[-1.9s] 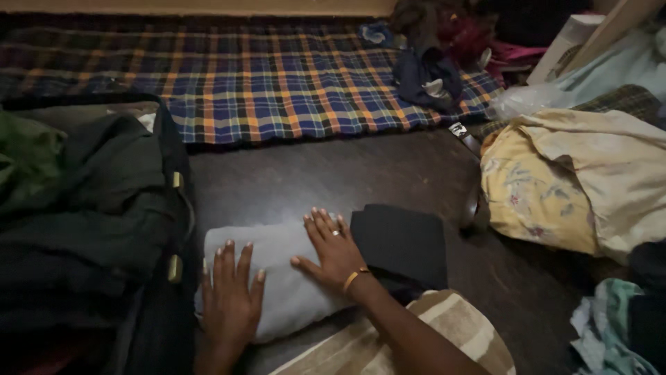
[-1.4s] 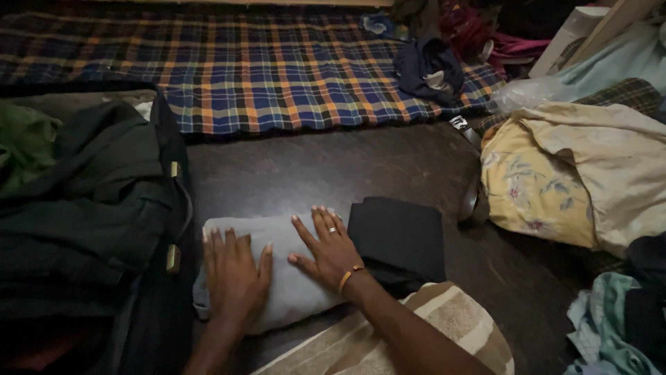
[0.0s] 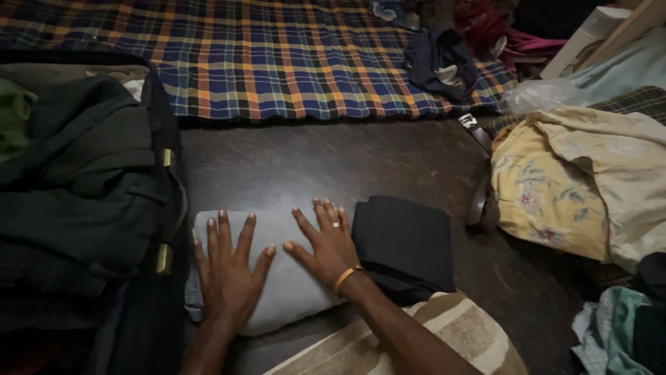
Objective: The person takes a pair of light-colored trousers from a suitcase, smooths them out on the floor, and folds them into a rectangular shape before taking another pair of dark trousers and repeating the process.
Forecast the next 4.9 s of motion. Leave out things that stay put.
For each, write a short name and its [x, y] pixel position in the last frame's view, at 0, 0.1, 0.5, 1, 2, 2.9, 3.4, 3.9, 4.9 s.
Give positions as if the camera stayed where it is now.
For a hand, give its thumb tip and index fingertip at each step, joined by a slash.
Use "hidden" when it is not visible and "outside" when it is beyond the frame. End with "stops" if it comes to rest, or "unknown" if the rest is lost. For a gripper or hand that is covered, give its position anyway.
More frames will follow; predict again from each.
light gray trousers: [274, 269] [273, 270] [271, 273] [274, 257] [271, 270] [296, 244] [347, 217] [417, 206] [422, 228]
left hand: [273, 249]/[250, 215] [272, 248]/[250, 215] [268, 261]/[250, 220] [257, 251]/[240, 233] [219, 249]/[240, 254] [233, 228]/[257, 227] [291, 197]/[306, 200] [380, 184]/[382, 195] [385, 213]/[354, 198]
right hand: [284, 245]/[294, 208] [286, 246]/[295, 209] [286, 247]/[299, 211] [297, 243]/[330, 223] [310, 232]/[318, 237] [333, 210]/[316, 219] [383, 188]/[357, 196] [453, 194]/[426, 191] [455, 212]/[439, 214]

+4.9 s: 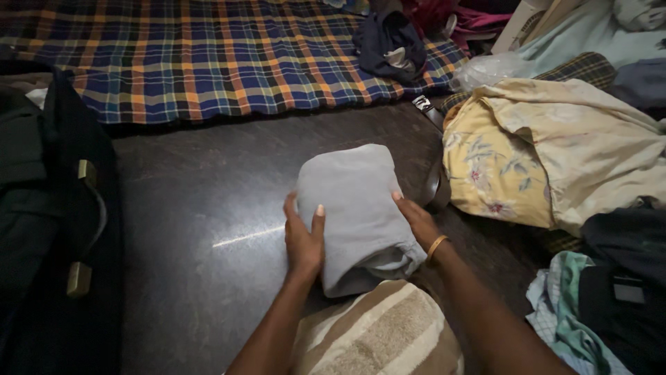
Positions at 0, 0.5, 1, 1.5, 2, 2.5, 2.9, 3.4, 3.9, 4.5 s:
light gray trousers: [356, 218] [357, 215] [382, 210] [395, 215] [394, 215] [391, 214] [400, 218] [401, 230] stops
left hand: [321, 206]/[293, 195] [345, 216]/[309, 200] [384, 227]/[348, 207] [400, 240]/[360, 211] [380, 234]/[382, 205] [375, 243]/[368, 215] [356, 256]/[347, 227] [266, 252]/[257, 223] [172, 264]/[161, 231] [13, 283]/outside
right hand: [399, 198]/[389, 201] [367, 200]/[384, 172] [400, 202]/[404, 174] [405, 213]/[416, 182] [394, 220]/[413, 187] [385, 222]/[407, 187] [390, 220]/[410, 185] [303, 210]/[317, 170] [195, 229]/[209, 192] [89, 236]/[95, 202]

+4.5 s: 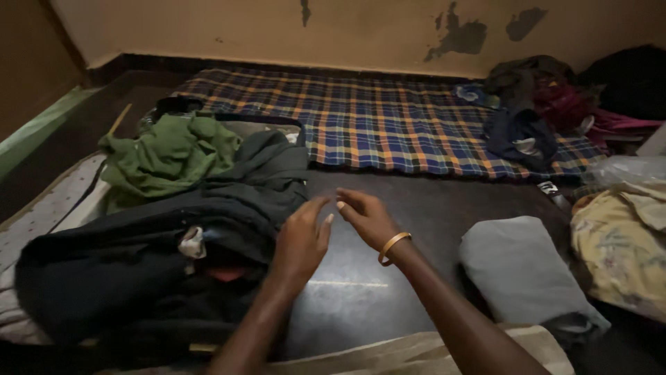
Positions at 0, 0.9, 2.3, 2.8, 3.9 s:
left hand: [330, 215]/[325, 196] [152, 225]/[142, 211] [69, 224]/[45, 219] [60, 241]/[76, 231] outside/[19, 233]
right hand: [341, 207]/[338, 190] [238, 228]/[243, 196] [234, 223]/[225, 200] [230, 221]/[229, 201] [230, 213]/[231, 192]

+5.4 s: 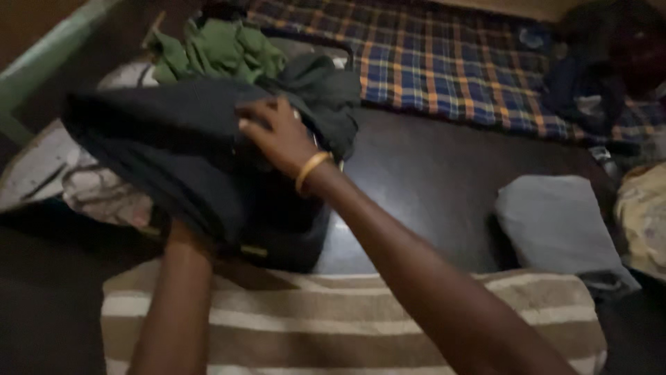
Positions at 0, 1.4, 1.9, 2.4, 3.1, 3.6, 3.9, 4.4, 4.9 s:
dark charcoal trousers: [182, 146] [252, 146] [327, 122] [376, 121] [451, 158] [472, 167] [475, 171] [474, 178] [428, 204]
pink and gray floral shirt: [104, 193] [122, 150] [158, 149] [165, 158] [181, 168] [181, 178] stops
left hand: [173, 149]/[204, 130] [263, 145]/[281, 127] [331, 158]/[324, 133] [362, 135]/[344, 97] [454, 149]/[424, 108] [482, 161]/[443, 117] [473, 166]/[421, 137] [447, 137]/[439, 124] [381, 165]/[384, 159]
right hand: [245, 128]/[242, 114] [333, 140]/[303, 84] [396, 119]/[362, 123] [410, 137]/[381, 128] [444, 199]/[424, 193] [454, 205]/[428, 200] [485, 201]/[456, 194] [512, 186]/[478, 180] [484, 186]/[436, 199]

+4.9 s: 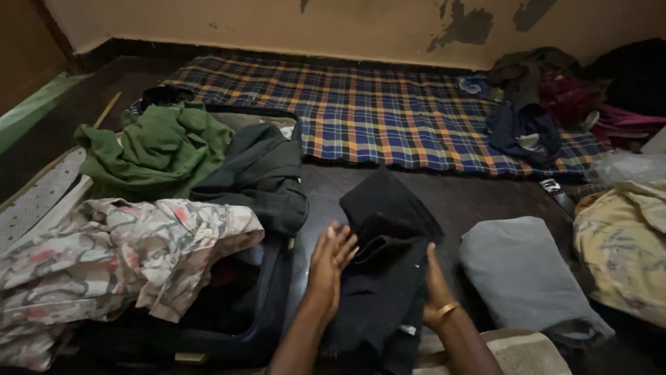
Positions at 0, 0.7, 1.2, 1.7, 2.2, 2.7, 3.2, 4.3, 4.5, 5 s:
dark charcoal trousers: [383, 266] [371, 264] [366, 262] [366, 266] [362, 267] [363, 265] [364, 264] [378, 260] [379, 262] [369, 264]
left hand: [328, 234]/[334, 223] [346, 254]/[347, 250] [297, 247]/[329, 247] [300, 253]/[332, 252] [338, 287]/[332, 272] [360, 353]/[338, 276] [335, 331]/[329, 269] [313, 291]/[326, 250] [314, 293]/[334, 254] [330, 272]/[333, 261]
right hand: [434, 241]/[393, 257] [404, 226]/[372, 240] [401, 227]/[378, 248] [400, 238]/[389, 262] [402, 256]/[411, 248] [394, 267]/[408, 252] [388, 267]/[394, 233] [389, 291]/[408, 285] [384, 283]/[403, 289] [418, 249]/[425, 254]

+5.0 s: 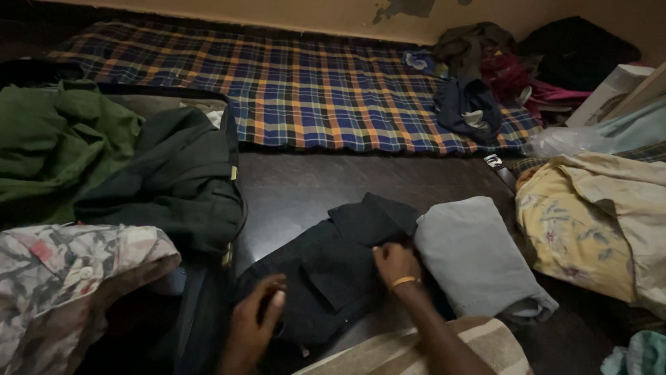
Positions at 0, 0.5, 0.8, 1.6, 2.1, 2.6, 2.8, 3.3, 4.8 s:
light gray trousers: [478, 259] [480, 257] [479, 254] [517, 270] stops
dark charcoal trousers: [323, 273] [326, 269] [326, 267] [334, 265] [329, 267] [327, 271] [325, 271] [330, 271] [333, 275]
left hand: [274, 292]/[278, 277] [342, 289]/[338, 262] [377, 280]/[375, 245] [385, 284]/[385, 253] [376, 309]/[369, 267] [365, 319]/[366, 282] [364, 320]/[363, 281] [335, 280]/[326, 261] [349, 261]/[338, 246]
right hand: [375, 248]/[383, 252] [407, 255]/[405, 243] [416, 273]/[411, 240] [459, 268]/[455, 245] [413, 248]/[415, 221] [390, 247]/[403, 247] [386, 256]/[392, 231] [392, 278]/[364, 261] [413, 243]/[415, 249]

